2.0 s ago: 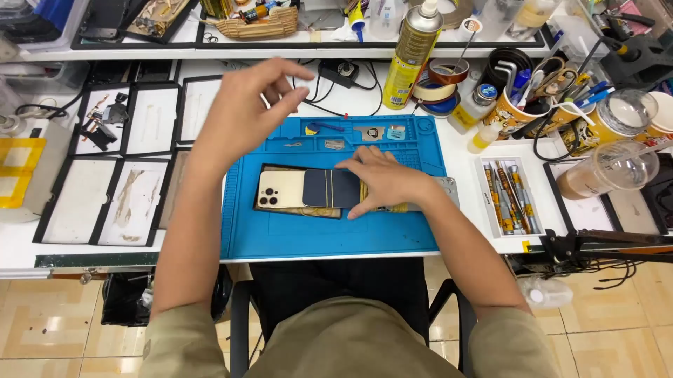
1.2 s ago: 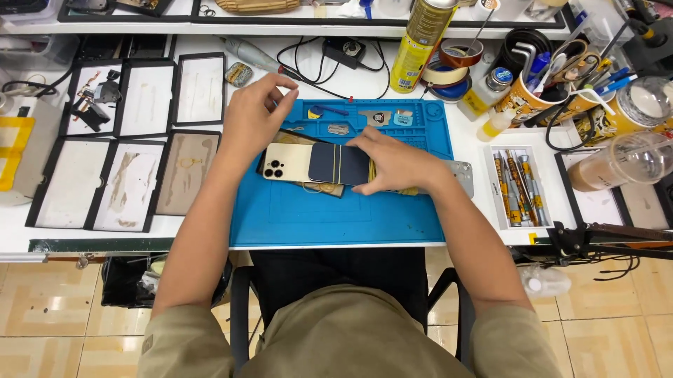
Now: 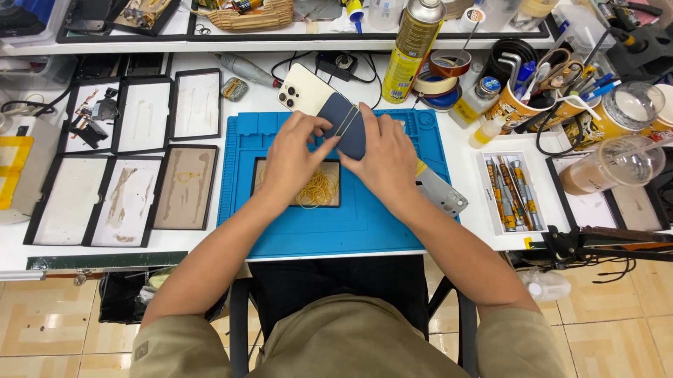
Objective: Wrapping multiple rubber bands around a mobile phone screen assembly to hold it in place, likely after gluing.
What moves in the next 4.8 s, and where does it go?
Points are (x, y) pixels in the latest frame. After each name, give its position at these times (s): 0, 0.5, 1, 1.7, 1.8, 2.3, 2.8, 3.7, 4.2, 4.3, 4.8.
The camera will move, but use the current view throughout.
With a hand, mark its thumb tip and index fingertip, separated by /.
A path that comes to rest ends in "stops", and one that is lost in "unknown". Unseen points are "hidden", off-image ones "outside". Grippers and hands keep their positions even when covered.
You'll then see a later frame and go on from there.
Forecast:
gold smartphone: (316, 101) (312, 105) (315, 102) (305, 98) (305, 95) (313, 103) (304, 132) (313, 113) (314, 114) (314, 115) (305, 119)
rubber-banded bundle of phone housings: (393, 156) (389, 159) (391, 159) (387, 158) (388, 156) (391, 160) (392, 172) (393, 164) (392, 162) (392, 162) (385, 164)
yellow rubber band: (343, 122) (337, 125) (341, 123) (305, 100) (309, 101) (314, 104) (242, 85) (306, 172) hidden hidden hidden
yellow rubber band: (348, 125) (342, 130) (345, 129) (342, 134) (344, 132) (348, 135) (345, 150) (354, 138) (354, 138) (354, 138) (350, 142)
left hand: (334, 140)/(327, 128) (326, 138)/(324, 140) (327, 135)/(326, 135) (283, 96)/(284, 97) (294, 100)/(293, 104) (299, 106)/(300, 104) (241, 73)/(245, 72) (309, 172)/(298, 187) (308, 174)/(302, 175) (304, 177)/(300, 174) (327, 151)/(314, 103)
right hand: (342, 153)/(363, 104) (338, 159)/(356, 110) (340, 157)/(362, 107) (334, 164)/(359, 114) (335, 164)/(363, 112) (333, 167)/(365, 114) (333, 179)/(355, 125) (339, 163)/(365, 119) (339, 163)/(365, 120) (337, 162)/(364, 121) (335, 169)/(357, 123)

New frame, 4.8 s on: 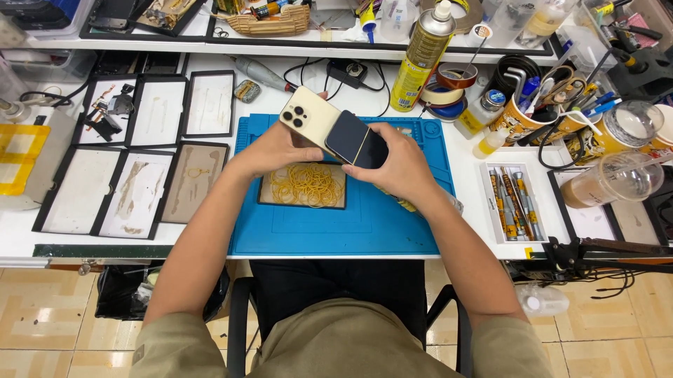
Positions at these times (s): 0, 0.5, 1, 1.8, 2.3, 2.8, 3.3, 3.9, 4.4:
gold smartphone: (320, 122) (340, 98) (325, 103) (326, 97) (319, 105) (320, 108) (320, 105) (323, 106) (321, 99)
yellow rubber band: (361, 146) (371, 134) (357, 134) (360, 133) (354, 134) (353, 135) (356, 133) (354, 134) (357, 130)
left hand: (340, 153)/(328, 107) (347, 136)/(324, 126) (341, 148)/(333, 145) (350, 146)/(341, 138) (341, 143)/(338, 147) (340, 143)/(338, 148) (340, 146)/(338, 146) (340, 144)/(341, 147) (341, 141)/(340, 138)
right hand: (345, 171)/(368, 128) (353, 155)/(390, 116) (348, 153)/(373, 117) (345, 153)/(377, 117) (342, 155)/(368, 121) (341, 156)/(366, 124) (344, 156)/(370, 121) (341, 157)/(370, 122) (343, 157)/(375, 119)

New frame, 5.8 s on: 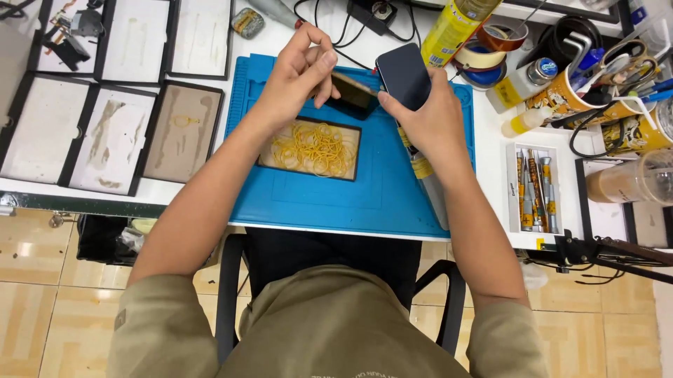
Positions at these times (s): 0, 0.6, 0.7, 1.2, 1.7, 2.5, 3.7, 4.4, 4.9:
gold smartphone: (345, 91) (319, 100) (321, 102) (361, 89) (428, 65) (418, 78) (353, 124) (248, 89) (211, 28)
rubber-banded bundle of phone housings: (416, 147) (403, 152) (409, 150) stops
black tray of yellow rubber bands: (309, 148) (309, 148) (309, 148) (309, 148) (309, 148) (309, 149) (288, 161) stops
left hand: (336, 56)/(331, 60) (318, 52)/(316, 56) (324, 58)/(320, 61) outside/(233, 9) (326, 137)/(327, 133) (320, 180)/(303, 124) (283, 170)/(277, 167) (272, 125)/(224, 48) (224, 50)/outside
right hand: (381, 96)/(420, 71) (373, 96)/(387, 66) (348, 108)/(354, 66) (382, 96)/(375, 86) (444, 67)/(436, 58) (429, 83)/(431, 70) (382, 123)/(377, 116) (382, 131)/(388, 103) (394, 143)/(439, 95)

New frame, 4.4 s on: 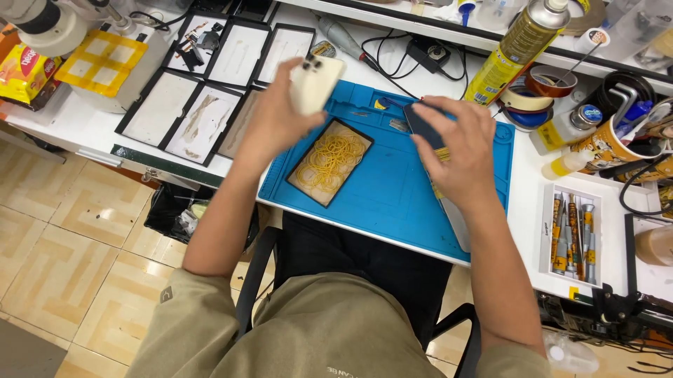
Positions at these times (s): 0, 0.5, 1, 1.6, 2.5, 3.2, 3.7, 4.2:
gold smartphone: (312, 89) (295, 52) (293, 54) (288, 53) (284, 59) stops
rubber-banded bundle of phone housings: (446, 173) (444, 170) (440, 169) (438, 169) (422, 149) (432, 137) (423, 141) (420, 146)
left hand: (324, 122)/(301, 60) (301, 69)/(283, 25) (300, 67)/(283, 29) (319, 72)/(297, 47) (407, 86)/(401, 75) (398, 84)/(378, 62) (421, 154)/(431, 151) outside
right hand: (412, 135)/(419, 108) (425, 156)/(475, 123) (421, 178)/(460, 130) (426, 177)/(461, 134) (409, 150)/(430, 111) (430, 128)/(411, 116) (409, 149)/(430, 108) (398, 159)/(429, 116)

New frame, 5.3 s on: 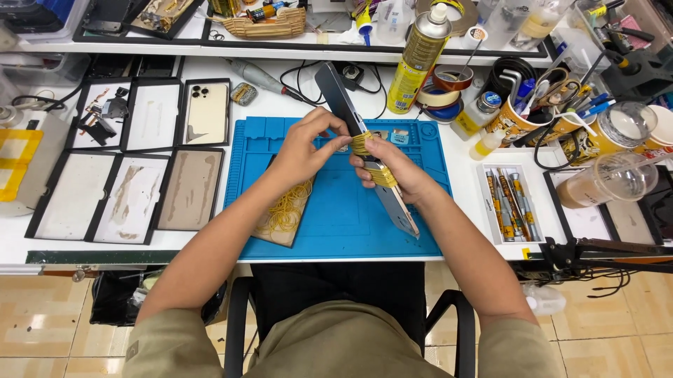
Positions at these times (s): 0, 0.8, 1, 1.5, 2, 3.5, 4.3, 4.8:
rubber-banded bundle of phone housings: (369, 155) (374, 154) (368, 163) (373, 178) (356, 165) (372, 175) (367, 169) (367, 169)
yellow rubber band: hidden (360, 134) (337, 120) hidden hidden (186, 197) stops
left hand: (350, 139)/(349, 135) (356, 141)/(359, 142) (329, 112)/(338, 122) (323, 114)/(329, 121) (272, 81)/(287, 78) (358, 290)/(354, 298) (373, 295)/(373, 298) (372, 297)/(371, 300)
right hand: (366, 140)/(345, 141) (367, 136)/(352, 135) (353, 148)/(349, 138) (352, 156)/(344, 151) (338, 179)/(357, 137) (350, 159)/(368, 128) (299, 26)/outside (297, 29)/outside

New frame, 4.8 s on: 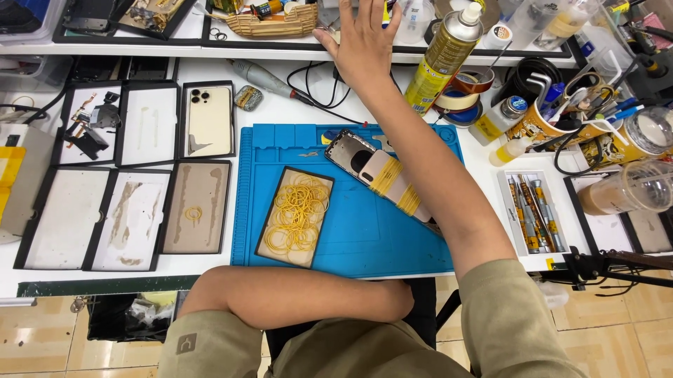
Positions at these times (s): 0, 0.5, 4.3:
left hand: (391, 308)/(389, 310) (393, 309)/(390, 311) outside/(458, 332)
right hand: (315, 29)/outside (319, 29)/outside (573, 359)/(604, 332)

